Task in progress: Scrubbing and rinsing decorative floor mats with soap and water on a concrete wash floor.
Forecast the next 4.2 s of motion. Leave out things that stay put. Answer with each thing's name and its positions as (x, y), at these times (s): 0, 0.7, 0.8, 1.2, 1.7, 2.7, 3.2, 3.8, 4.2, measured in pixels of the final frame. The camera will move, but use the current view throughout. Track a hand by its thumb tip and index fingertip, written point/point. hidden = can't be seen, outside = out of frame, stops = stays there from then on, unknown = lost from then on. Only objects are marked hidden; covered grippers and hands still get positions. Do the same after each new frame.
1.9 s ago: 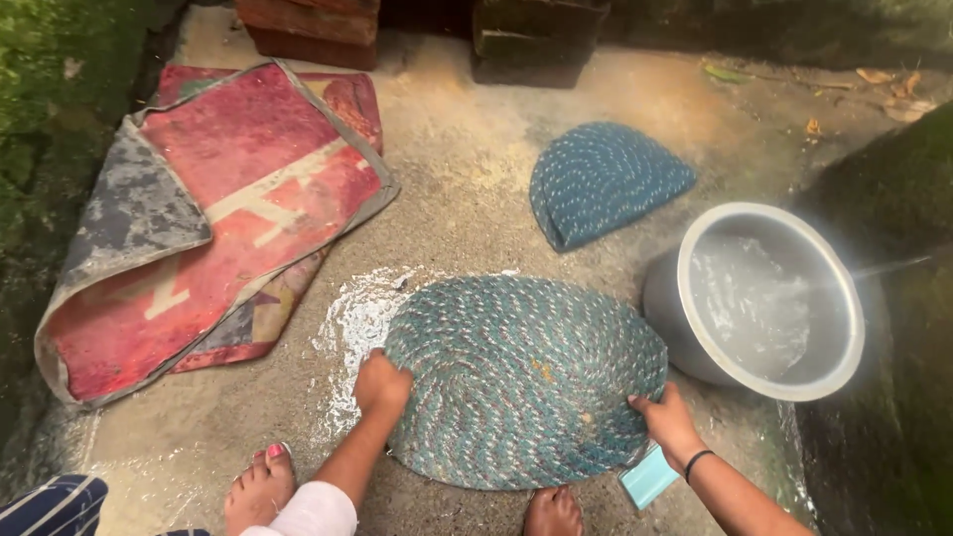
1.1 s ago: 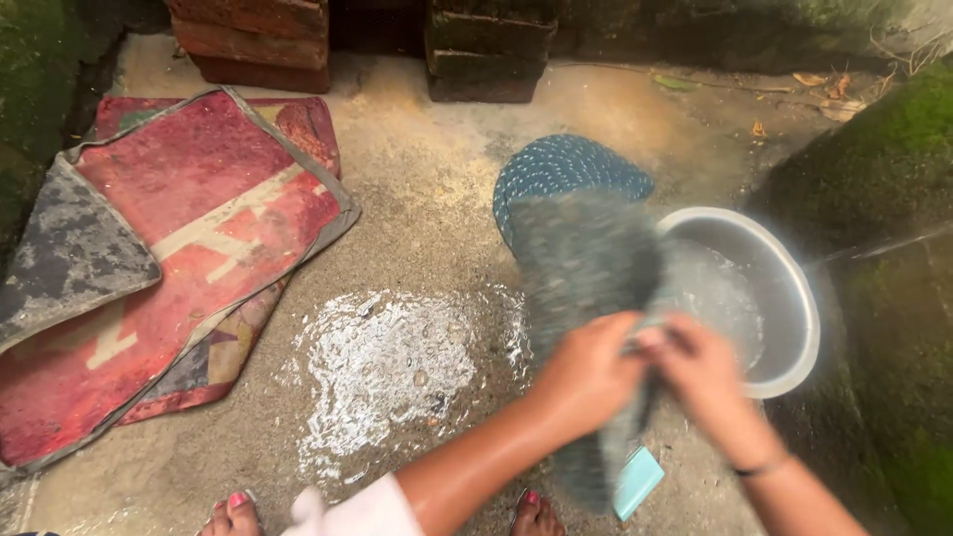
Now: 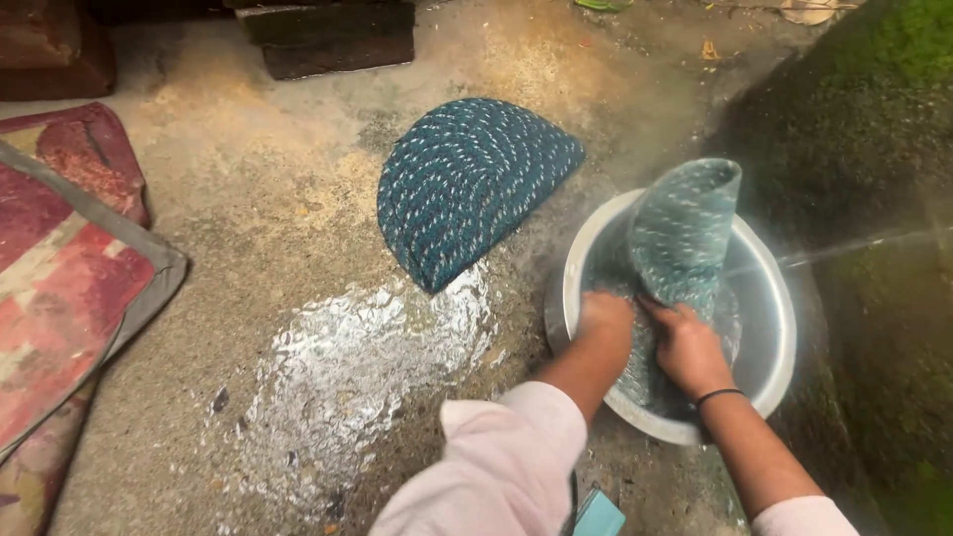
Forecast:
oval teal braided mat: (670, 283) (654, 263) (658, 264) (669, 274) (655, 273) (657, 284) (674, 306) (666, 296) (670, 296)
left hand: (612, 301)/(612, 286) (615, 310)/(614, 306) (614, 313)/(613, 310) (650, 327)/(637, 316) (633, 300)/(632, 270) (655, 245)/(660, 206) (656, 295)/(653, 283) (638, 316)/(631, 253) (638, 312)/(629, 283)
right hand: (670, 335)/(650, 295) (643, 328)/(644, 310) (652, 331)/(641, 316) (675, 347)/(682, 307) (623, 294)/(628, 256) (661, 222)/(684, 198) (649, 294)/(651, 271) (632, 377)/(639, 339) (629, 344)/(637, 324)

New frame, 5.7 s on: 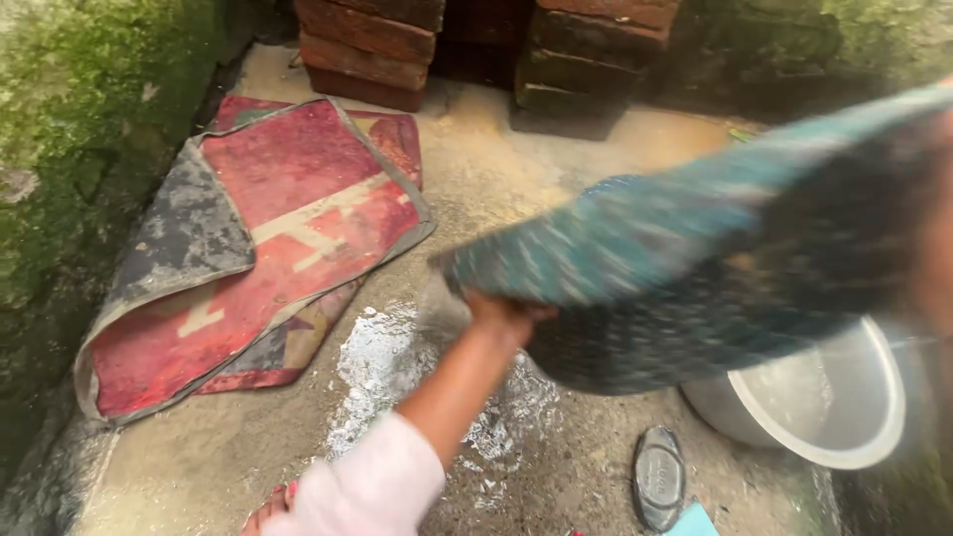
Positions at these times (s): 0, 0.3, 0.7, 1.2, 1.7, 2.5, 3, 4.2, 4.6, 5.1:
oval teal braided mat: (707, 261) (522, 251) (473, 368) (489, 366) stops
light blue soap bar: (692, 524) (692, 524) (692, 524) (692, 524) (678, 499) (678, 466) (450, 452) (484, 424) (515, 398) (489, 416)
left hand: (478, 250)/(525, 238) (396, 186)/(443, 194) (415, 440)/(385, 409) (430, 503)/(447, 467) (442, 499)/(455, 459) (446, 484)/(454, 444) (428, 477)/(421, 431) (410, 463)/(410, 367) stops

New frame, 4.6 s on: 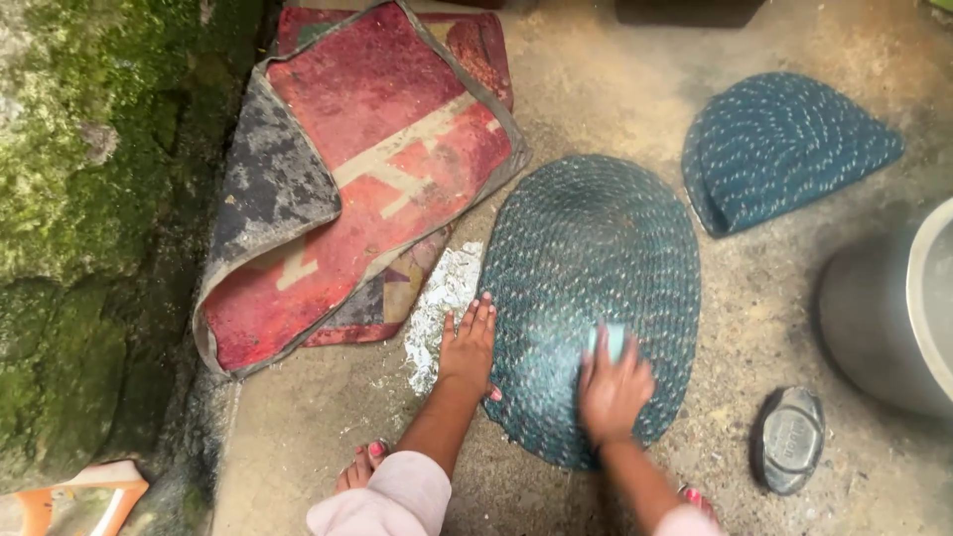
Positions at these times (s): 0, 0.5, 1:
light blue soap bar: (608, 345) (577, 362) (525, 377)
left hand: (493, 399)/(488, 304) (486, 395)/(485, 304) (480, 385)/(483, 307)
right hand: (578, 352)/(588, 325) (558, 368)/(570, 337) (518, 396)/(519, 361)

